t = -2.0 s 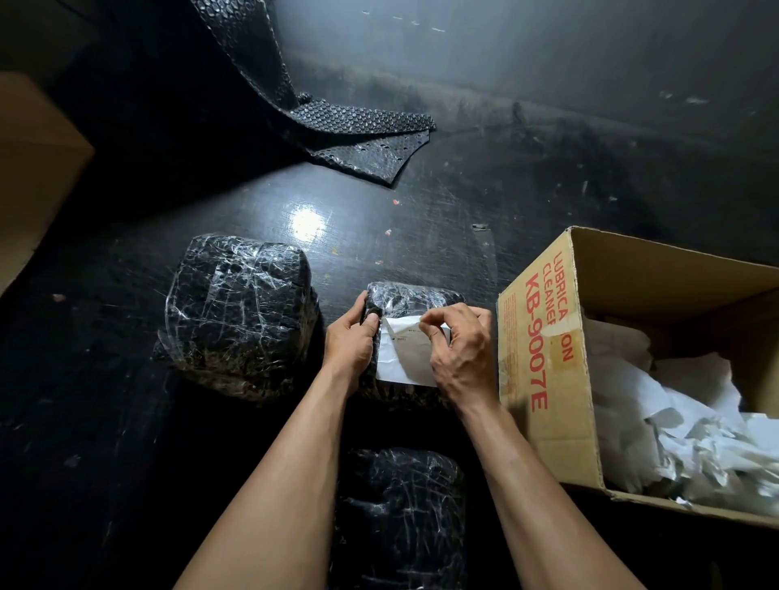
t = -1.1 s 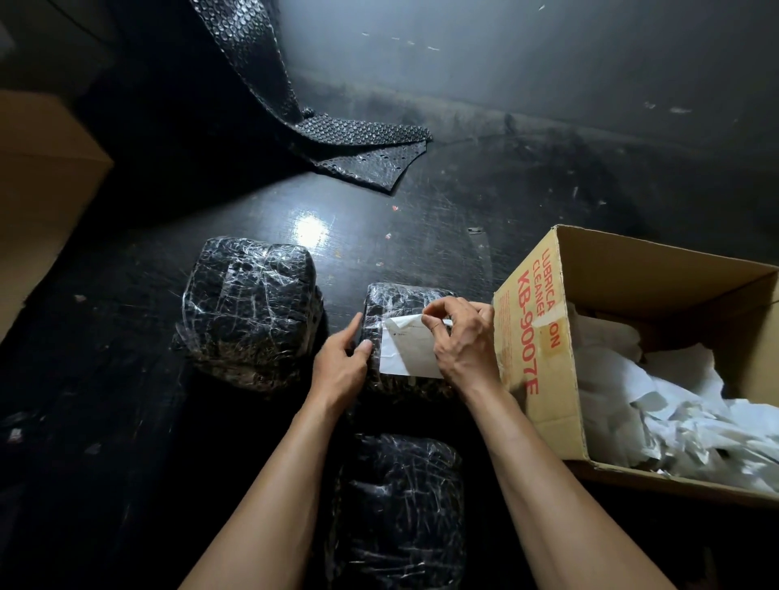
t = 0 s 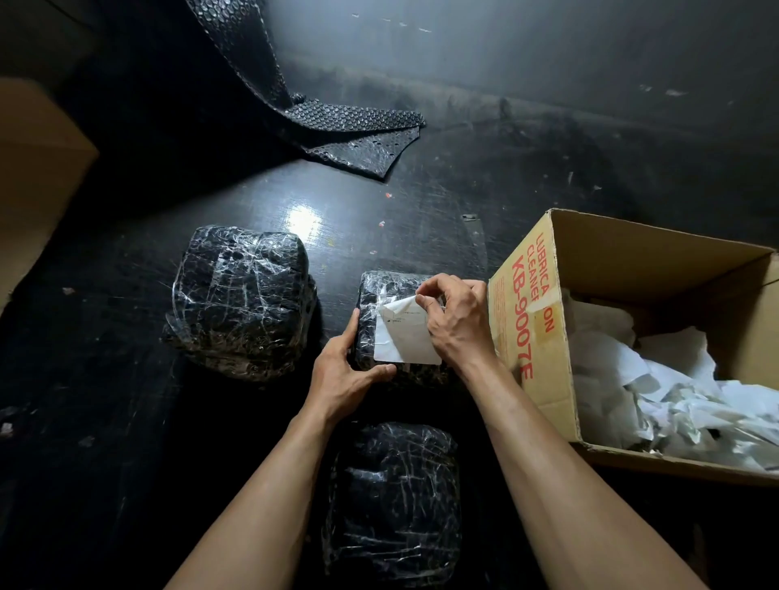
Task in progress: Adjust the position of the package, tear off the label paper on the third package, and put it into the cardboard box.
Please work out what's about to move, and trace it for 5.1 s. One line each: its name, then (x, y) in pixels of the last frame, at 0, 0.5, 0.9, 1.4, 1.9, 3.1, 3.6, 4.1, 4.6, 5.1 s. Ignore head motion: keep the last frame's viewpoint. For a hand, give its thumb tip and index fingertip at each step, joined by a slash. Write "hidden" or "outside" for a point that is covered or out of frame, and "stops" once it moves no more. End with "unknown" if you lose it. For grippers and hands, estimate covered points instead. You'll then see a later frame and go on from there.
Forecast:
white paper label: (404, 332) (405, 331) (406, 329) (403, 334) (407, 335) (412, 339) (414, 341) (424, 337) (428, 302) (477, 307)
left hand: (397, 369)/(358, 309) (398, 367)/(367, 302) (395, 374)/(366, 302) (396, 368)/(365, 304) (395, 366)/(364, 301) (394, 365)/(361, 302) (394, 363)/(359, 301) (395, 365)/(359, 300) (398, 370)/(365, 295) (397, 364)/(364, 301)
right hand: (422, 293)/(419, 295) (421, 294)/(419, 295) (421, 286)/(418, 286) (422, 302)/(417, 303) (432, 303)/(423, 304) (437, 307)/(427, 308) (443, 313)/(431, 314) (455, 295)/(444, 296) (464, 267)/(451, 264) (506, 270)/(506, 266)

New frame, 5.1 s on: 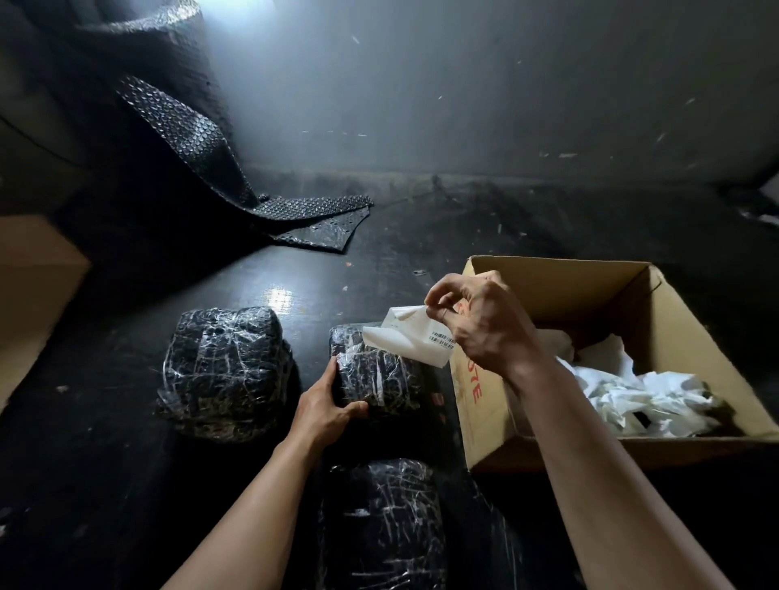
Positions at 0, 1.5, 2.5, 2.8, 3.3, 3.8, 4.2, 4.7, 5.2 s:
white paper label: (411, 336) (563, 331) (568, 298) (570, 303) (592, 294) (558, 307) (559, 325) (573, 303) hidden
left hand: (369, 404)/(334, 354) (520, 358)/(489, 308) stops
right hand: (427, 305)/(427, 302) (585, 306)/(583, 310) (584, 300)/(592, 301) (583, 308)/(593, 307) (601, 313)/(581, 302) (589, 311)/(589, 305) (591, 308)/(578, 304) (587, 310)/(595, 318) (586, 320)/(586, 324)

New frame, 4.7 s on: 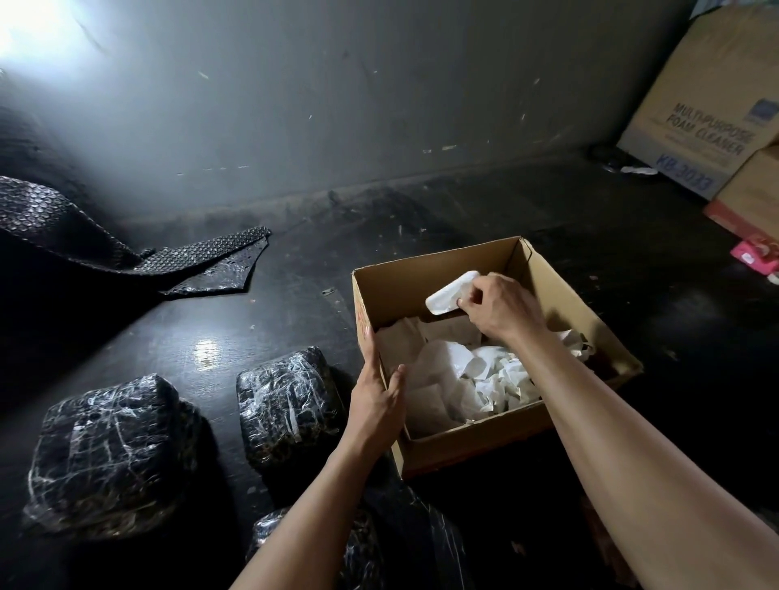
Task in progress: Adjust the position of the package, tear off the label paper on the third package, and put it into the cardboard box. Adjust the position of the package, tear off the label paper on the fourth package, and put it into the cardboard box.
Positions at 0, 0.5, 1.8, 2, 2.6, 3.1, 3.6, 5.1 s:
black plastic-wrapped package: (107, 450) (107, 450) (107, 450) (107, 450) (111, 450) (125, 449) (129, 571) outside
left hand: (404, 363)/(371, 320) (405, 363)/(371, 318) (248, 414)/(249, 415) (156, 517)/(160, 518) outside outside outside (33, 518)/(34, 482)
right hand: (464, 297)/(472, 303) (466, 306)/(467, 310) (302, 382)/(323, 353) (216, 432)/(249, 402) (87, 484)/(168, 427) (95, 489)/(162, 448) outside/(177, 581) (115, 520)/(150, 466)

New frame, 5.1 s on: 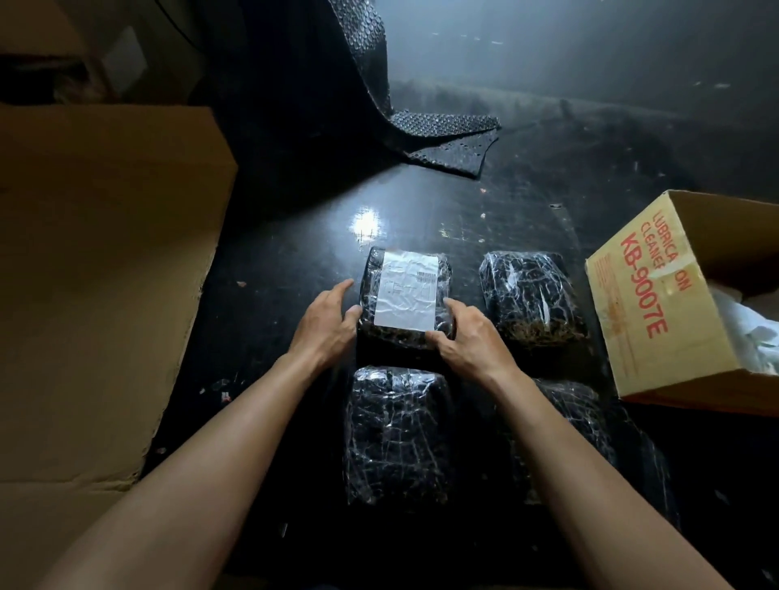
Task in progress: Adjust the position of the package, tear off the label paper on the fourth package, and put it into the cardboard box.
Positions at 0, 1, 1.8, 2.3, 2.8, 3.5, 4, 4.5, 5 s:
left hand: (359, 305)/(350, 278) (377, 273)/(376, 241) (377, 275)/(377, 244) (383, 274)/(370, 250) (376, 279)/(365, 253) (376, 272)/(366, 254) (380, 270)/(366, 253) (381, 276)/(373, 261) (378, 290)/(368, 259)
right hand: (429, 331)/(445, 301) (426, 259)/(424, 256) (421, 258)/(420, 260) (423, 253)/(421, 256) (421, 255)/(420, 256) (425, 269)/(418, 268) (430, 283)/(425, 280) (431, 276)/(428, 274) (428, 273)/(425, 270)

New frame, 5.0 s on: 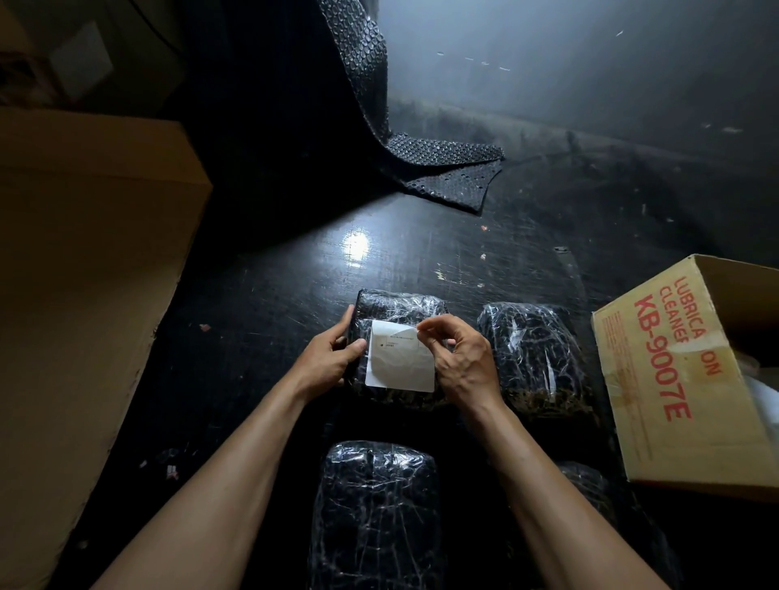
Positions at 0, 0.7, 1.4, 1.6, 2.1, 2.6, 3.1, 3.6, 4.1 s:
white paper label: (400, 355) (400, 359) (401, 365) (401, 366) (405, 371) (403, 373) (405, 381) (411, 395) (413, 400)
right hand: (421, 334)/(418, 331) (425, 347)/(416, 343) (429, 354)/(425, 355) (429, 357)/(427, 358) (439, 358)/(436, 358) (434, 363)/(430, 360) (442, 374)/(433, 372) (469, 394)/(447, 380) (466, 395)/(450, 388)

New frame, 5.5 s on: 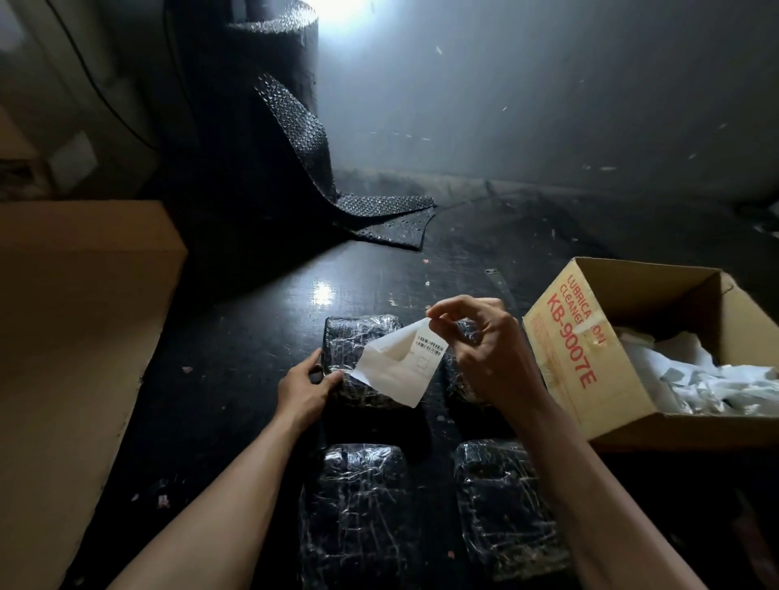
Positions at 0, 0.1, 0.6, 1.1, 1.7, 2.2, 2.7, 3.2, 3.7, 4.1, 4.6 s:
white paper label: (402, 362) (411, 364) (564, 372) (750, 349) (693, 355) (683, 357) (688, 334) (694, 333) (688, 328) (690, 332) (704, 336)
left hand: (346, 373)/(323, 348) (342, 369)/(322, 349) (465, 330)/(452, 318) (639, 335)/(620, 334) (642, 354)/(628, 308) (633, 353)/(635, 305) (640, 351)/(633, 307) (631, 356)/(638, 307) (630, 355)/(650, 310) (648, 356)/(647, 308) (628, 357)/(632, 309)
right hand: (435, 328)/(431, 317) (446, 331)/(442, 319) (595, 324)/(593, 323) (774, 304)/(774, 303) (712, 329)/(709, 323) (694, 328)/(693, 331) (716, 304)/(720, 303) (719, 307)/(712, 311) (718, 309)/(735, 310) (721, 310)/(720, 311) (720, 304)/(726, 307)

